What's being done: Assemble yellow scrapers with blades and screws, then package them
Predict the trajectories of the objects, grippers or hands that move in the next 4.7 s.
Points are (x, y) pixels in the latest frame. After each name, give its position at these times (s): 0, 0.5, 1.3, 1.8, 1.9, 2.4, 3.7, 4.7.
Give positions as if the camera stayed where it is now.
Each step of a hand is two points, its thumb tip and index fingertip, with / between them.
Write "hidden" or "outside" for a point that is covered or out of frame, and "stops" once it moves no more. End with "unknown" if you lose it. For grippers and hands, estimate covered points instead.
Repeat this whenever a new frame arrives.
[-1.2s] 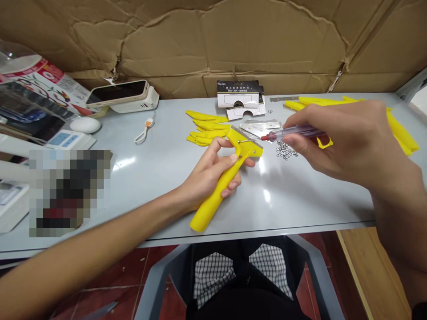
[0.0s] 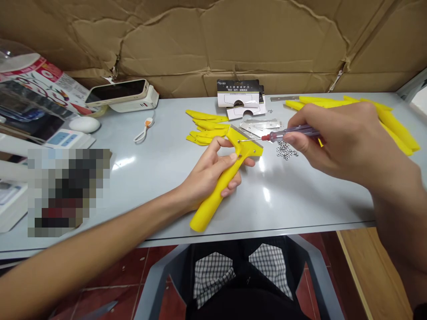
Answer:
yellow scraper with blade: (225, 180) (225, 180) (225, 181) (225, 181) (225, 181) (228, 183) (227, 180) (241, 170)
clear-handled screwdriver: (284, 134) (282, 135) (282, 135) (282, 135) (280, 133) (281, 139) (300, 135) (297, 144)
left hand: (243, 154)/(230, 148) (242, 153)/(230, 149) (241, 153)/(231, 153) (242, 153)/(232, 154) (241, 153)/(231, 153) (244, 156)/(233, 156) (244, 154)/(243, 158) (240, 151)/(218, 131)
right hand: (285, 139)/(290, 136) (285, 139)/(292, 136) (280, 142)/(282, 134) (287, 140)/(282, 134) (285, 137)/(282, 134) (283, 138)/(293, 144) (291, 138)/(297, 138) (246, 170)/(257, 168)

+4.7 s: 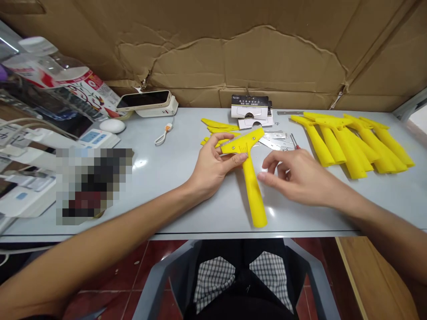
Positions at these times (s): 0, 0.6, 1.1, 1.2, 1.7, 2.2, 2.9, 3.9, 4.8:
yellow scraper with blade: (250, 174) (255, 171) (250, 169) (250, 169) (252, 170) (254, 168) (256, 164) (257, 162) (259, 160)
black and white packaging card: (250, 108) (250, 108) (250, 108) (250, 108) (250, 108) (250, 108) (250, 108) (249, 107) (227, 99)
left hand: (252, 157)/(232, 138) (255, 162)/(255, 146) (257, 167)/(253, 155) (257, 168)/(253, 155) (257, 163)/(255, 157) (253, 157)/(253, 154) (229, 130)/(229, 122) (240, 112)/(231, 101) (214, 110)/(201, 118)
right hand: (256, 174)/(265, 173) (255, 184)/(244, 181) (250, 198)/(243, 180) (250, 197)/(243, 181) (248, 197)/(249, 179) (243, 188)/(250, 181) (247, 178)/(253, 180) (248, 179)/(252, 175) (250, 173)/(252, 158)

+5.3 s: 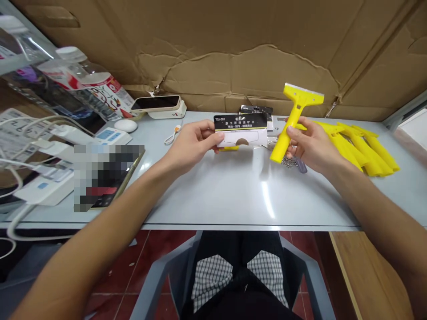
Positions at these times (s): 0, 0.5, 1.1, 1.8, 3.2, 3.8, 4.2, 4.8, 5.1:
yellow scraper with blade: (292, 123) (305, 117) (289, 130) (280, 138) (242, 166) (255, 172) (254, 170) (262, 195) (248, 194)
black and white packaging card: (241, 130) (254, 147) (259, 150) (257, 166) (240, 133) (251, 139) (245, 133) (260, 159) (253, 162)
left hand: (230, 135)/(218, 142) (242, 152)/(234, 152) (249, 156)/(241, 155) (259, 177)/(257, 155) (247, 142)/(237, 129) (256, 144)/(250, 136) (248, 138)/(241, 129) (253, 163)/(251, 159) (240, 159)/(245, 152)
right hand: (283, 128)/(287, 125) (296, 113)/(305, 119) (271, 138)/(282, 132) (264, 150)/(267, 134) (277, 141)/(268, 135) (251, 179)/(253, 151) (252, 183)/(264, 136) (268, 151)/(271, 147) (264, 157)/(264, 158)

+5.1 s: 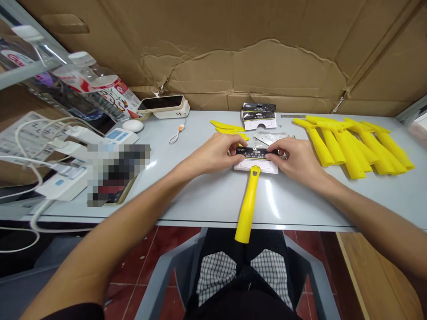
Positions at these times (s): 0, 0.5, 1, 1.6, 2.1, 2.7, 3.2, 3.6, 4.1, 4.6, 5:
yellow scraper with blade: (251, 193) (253, 192) (255, 187) (262, 193) (261, 185) (261, 185) (269, 197) (336, 239) outside outside outside
black and white packaging card: (256, 160) (255, 161) (257, 156) (262, 153) (256, 156) (256, 156) (247, 162) (315, 212) (424, 188) (420, 160) outside
left hand: (243, 158)/(248, 151) (241, 156)/(247, 147) (249, 167)/(256, 167) (250, 166)/(256, 163) (232, 180)/(237, 170) (237, 189)/(236, 168) (238, 189)/(236, 168) (236, 190)/(234, 169) stops
right hand: (267, 155)/(267, 156) (266, 153)/(264, 154) (260, 157)/(258, 158) (252, 201)/(253, 200) (286, 189)/(276, 174) (267, 176)/(271, 173) (259, 171)/(255, 168) (330, 230)/(313, 214) outside/(420, 191) outside/(423, 163) outside

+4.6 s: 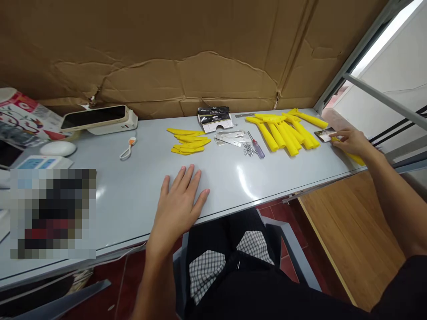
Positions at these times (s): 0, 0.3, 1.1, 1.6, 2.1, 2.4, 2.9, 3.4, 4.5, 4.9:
yellow scraper with blade: (342, 146) (357, 141) (322, 131) (322, 126) stops
black and white packaging card: (326, 135) (343, 128) (309, 117) (309, 112) stops
yellow scraper handle: (309, 118) (309, 118) (309, 118) (309, 118) (307, 110) (305, 104) (227, 173) (220, 180) (227, 174) (225, 174)
right hand: (334, 142)/(330, 136) (346, 134)/(348, 130) (312, 121)/(315, 120) (310, 118)/(314, 115) unknown

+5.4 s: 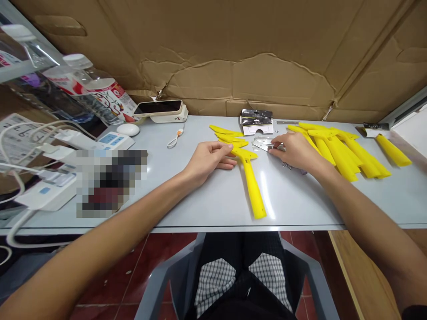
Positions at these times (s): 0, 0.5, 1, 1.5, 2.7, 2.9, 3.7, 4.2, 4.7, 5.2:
yellow scraper handle: (252, 180) (240, 188) (245, 194) (245, 195) (244, 195) (245, 195) (246, 198) (246, 203) (249, 203) (252, 200)
metal scraper blade: (266, 147) (266, 147) (264, 140) (264, 146) (258, 147) (257, 149) (251, 159) (250, 163) (246, 162) (246, 160)
left hand: (233, 145)/(235, 150) (232, 150)/(238, 154) (242, 160)/(245, 159) (242, 160)/(245, 159) (243, 160)/(248, 159) (243, 160)/(248, 159) (249, 162)/(251, 162) (245, 160)/(248, 165) (239, 160)/(243, 164) (237, 161)/(231, 148)
right hand: (272, 150)/(271, 148) (273, 150)/(267, 144) (260, 151)/(265, 145) (255, 159)/(264, 147) (262, 152)/(259, 146) (262, 151)/(258, 147) (256, 159)/(255, 159) (254, 166)/(253, 164) (256, 161)/(253, 159) (259, 162)/(257, 154)

